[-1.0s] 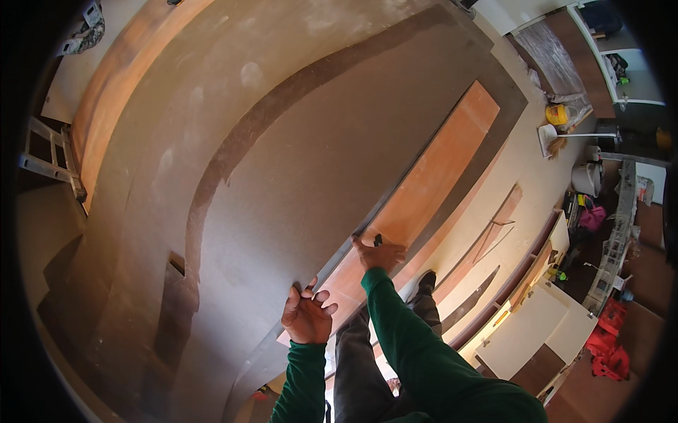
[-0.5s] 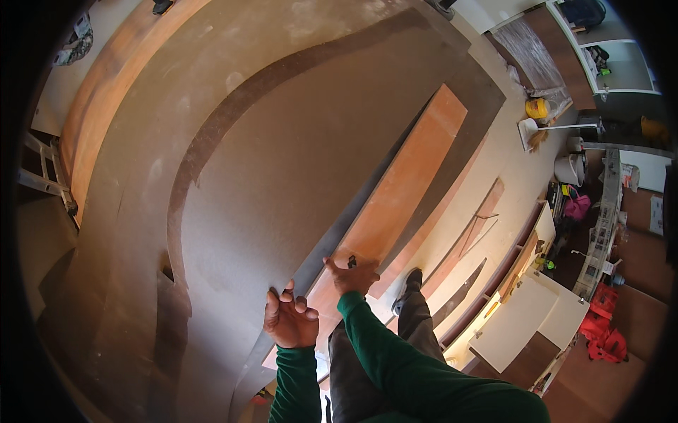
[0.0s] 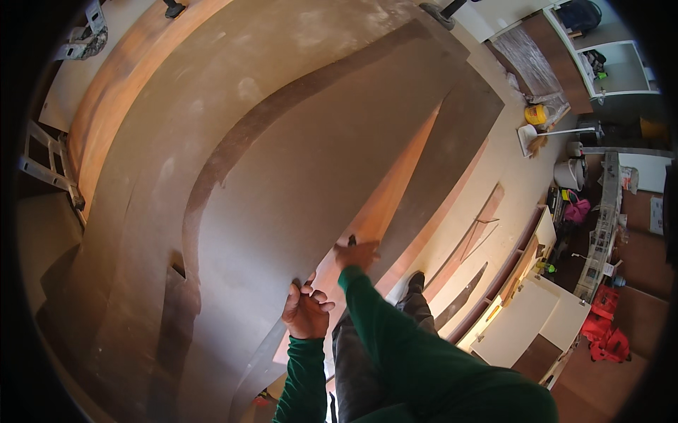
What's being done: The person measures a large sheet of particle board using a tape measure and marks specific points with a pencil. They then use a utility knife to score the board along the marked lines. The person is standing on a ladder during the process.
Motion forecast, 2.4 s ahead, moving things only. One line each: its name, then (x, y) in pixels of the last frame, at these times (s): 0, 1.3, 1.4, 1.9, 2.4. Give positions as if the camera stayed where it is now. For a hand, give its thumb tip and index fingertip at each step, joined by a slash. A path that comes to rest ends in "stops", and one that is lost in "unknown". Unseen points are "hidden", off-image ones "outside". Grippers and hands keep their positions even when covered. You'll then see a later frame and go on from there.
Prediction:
long laminate strip, orange on one side and brown on the other: (373, 224) (343, 289) (356, 279) (357, 262) (358, 257)
small black utility knife: (352, 241) (360, 206) (376, 215) (335, 240) (329, 235)
left hand: (289, 287)/(297, 285) (301, 322)/(295, 326) (292, 335)/(287, 336) (252, 331)/(262, 328) (243, 328)/(253, 322)
right hand: (332, 240)/(378, 246) (354, 216)/(352, 215) (346, 234)/(347, 236) (328, 244)/(334, 247) (323, 241)/(332, 241)

